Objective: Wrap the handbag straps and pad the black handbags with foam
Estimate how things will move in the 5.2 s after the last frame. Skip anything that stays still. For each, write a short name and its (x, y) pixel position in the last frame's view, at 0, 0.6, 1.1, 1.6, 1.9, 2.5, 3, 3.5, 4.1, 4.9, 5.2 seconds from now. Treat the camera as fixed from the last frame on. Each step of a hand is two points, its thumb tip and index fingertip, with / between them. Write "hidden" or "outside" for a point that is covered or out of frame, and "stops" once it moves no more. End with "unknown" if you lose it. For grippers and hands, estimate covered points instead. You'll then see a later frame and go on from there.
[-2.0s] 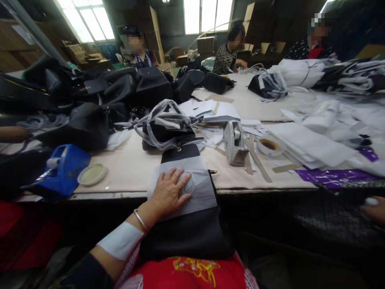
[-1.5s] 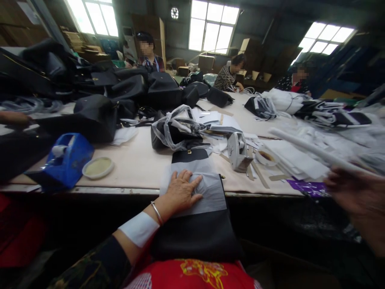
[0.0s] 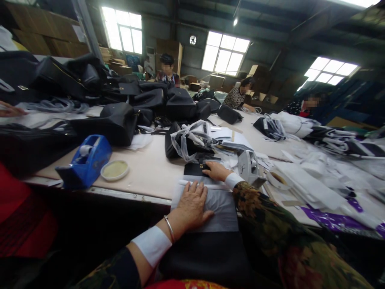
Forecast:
black flap handbag: (203, 236) (205, 236) (205, 237) (205, 238) (207, 234) (208, 238) (209, 238) (209, 236) (210, 237) (214, 237) (222, 234)
thin white foam sheet: (211, 207) (212, 215) (203, 220) (198, 222) (201, 216) (200, 226) (205, 225) (204, 225) (204, 221) (208, 218) (211, 214)
long white foam strip: (202, 185) (180, 182) (181, 185) (180, 187) (180, 187) (180, 188) (181, 187) (181, 188) (182, 187) (185, 186) (187, 185)
left hand: (214, 213)/(208, 188) (214, 214)/(210, 191) (197, 211)/(199, 201) (190, 216)/(188, 212) (197, 225)/(195, 216) (198, 219)/(196, 210) (203, 227)/(198, 214) unknown
right hand: (204, 171)/(204, 167) (205, 186)/(205, 185) (210, 211)/(204, 200) (209, 215)/(202, 206) (213, 216)/(207, 210) (210, 227)/(202, 218) (214, 221)/(207, 216) (214, 223)/(207, 217) (215, 221)/(209, 215) (220, 216)/(215, 213) (224, 211)/(219, 209)

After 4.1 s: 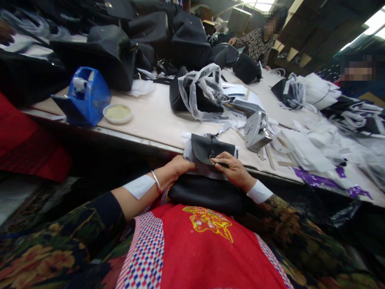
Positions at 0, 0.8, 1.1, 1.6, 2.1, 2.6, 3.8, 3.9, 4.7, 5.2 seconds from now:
black flap handbag: (206, 179) (210, 180) (218, 178) (220, 178) (223, 176) (225, 175) (224, 176) (224, 177) (225, 177) (223, 181)
thin white foam sheet: (203, 168) (207, 166) (211, 162) (213, 165) (213, 161) (212, 160) (210, 163) (210, 163) (211, 163) (208, 166)
left hand: (200, 169)/(198, 164) (203, 169)/(202, 164) (206, 166)/(205, 161) (204, 166)/(206, 161) (206, 163)/(209, 158) (206, 162)/(211, 156) (206, 163)/(210, 159) (206, 163)/(210, 159) (205, 164)/(209, 160) (207, 165)/(208, 163)
right hand: (215, 165)/(209, 161) (221, 160)/(216, 159) (226, 156)/(221, 156) (223, 157)/(223, 159) (224, 152)/(223, 155) (225, 152)/(225, 154) (223, 161)/(221, 163) (223, 161)/(219, 161) (223, 162)/(223, 164) (223, 171)/(223, 170)

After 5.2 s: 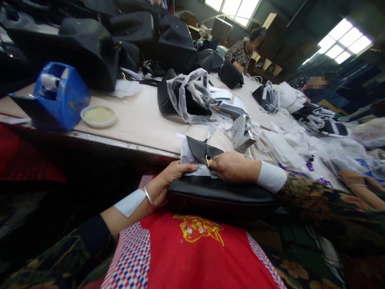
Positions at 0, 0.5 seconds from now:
black flap handbag: (215, 183) (205, 185)
left hand: (199, 168)/(200, 165) (201, 160)/(197, 162)

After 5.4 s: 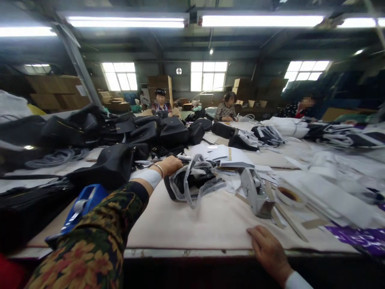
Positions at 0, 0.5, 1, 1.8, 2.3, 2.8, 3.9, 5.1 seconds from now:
black handbag with wrapped straps: (190, 178) (202, 238) (221, 287) (223, 287) outside outside outside outside
left hand: (179, 170)/(180, 172) (211, 239)/(204, 227) outside (198, 226)/(196, 220) (196, 250)/(192, 223) (191, 241)/(181, 232) (208, 274)/(209, 266) outside/(214, 277)
right hand: (254, 237)/(247, 232) (254, 236)/(249, 233) (253, 239)/(252, 239) (252, 224)/(244, 206) (246, 230)/(236, 224) (246, 239)/(245, 236) (223, 280)/(217, 263) (208, 250)/(208, 256)

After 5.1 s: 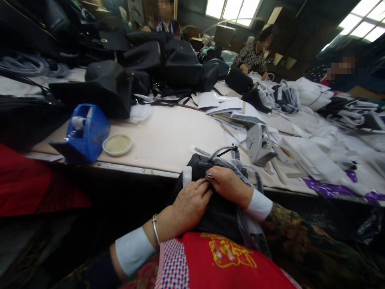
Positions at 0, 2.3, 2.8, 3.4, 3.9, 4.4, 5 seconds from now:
black handbag with wrapped straps: (214, 205) (224, 202) (223, 205) (218, 221) (215, 226) (221, 228) (212, 230)
white foam sheet: hidden (339, 151) (274, 133) (211, 175) (208, 178) (214, 186) (221, 191)
left hand: (208, 202)/(214, 192) (194, 180)/(194, 164) (207, 191)/(218, 177) (183, 195)/(187, 185) (196, 176)/(185, 165) (203, 185)/(193, 173) (207, 186)/(197, 180)
right hand: (210, 177)/(209, 181) (317, 184)/(324, 166) (273, 184)/(270, 172) (243, 204)/(231, 194) (250, 228)/(250, 216) (263, 180)/(263, 157) (258, 209)/(257, 204)

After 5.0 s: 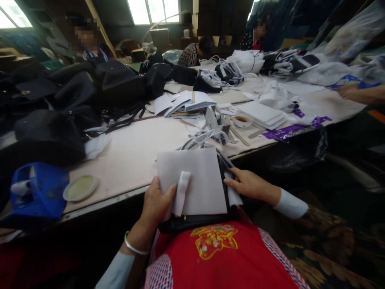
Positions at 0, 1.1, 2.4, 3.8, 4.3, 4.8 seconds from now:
black handbag with wrapped straps: (199, 218) (200, 219) (198, 221) (190, 198) stops
left hand: (175, 184)/(166, 183) (172, 199)/(169, 207) (173, 204)/(166, 216) (194, 184)/(190, 167) stops
right hand: (225, 181)/(226, 176) (222, 186)/(228, 191) (233, 208)/(239, 213) (204, 139)/(197, 129) (203, 146)/(204, 147) (194, 141)/(200, 146)

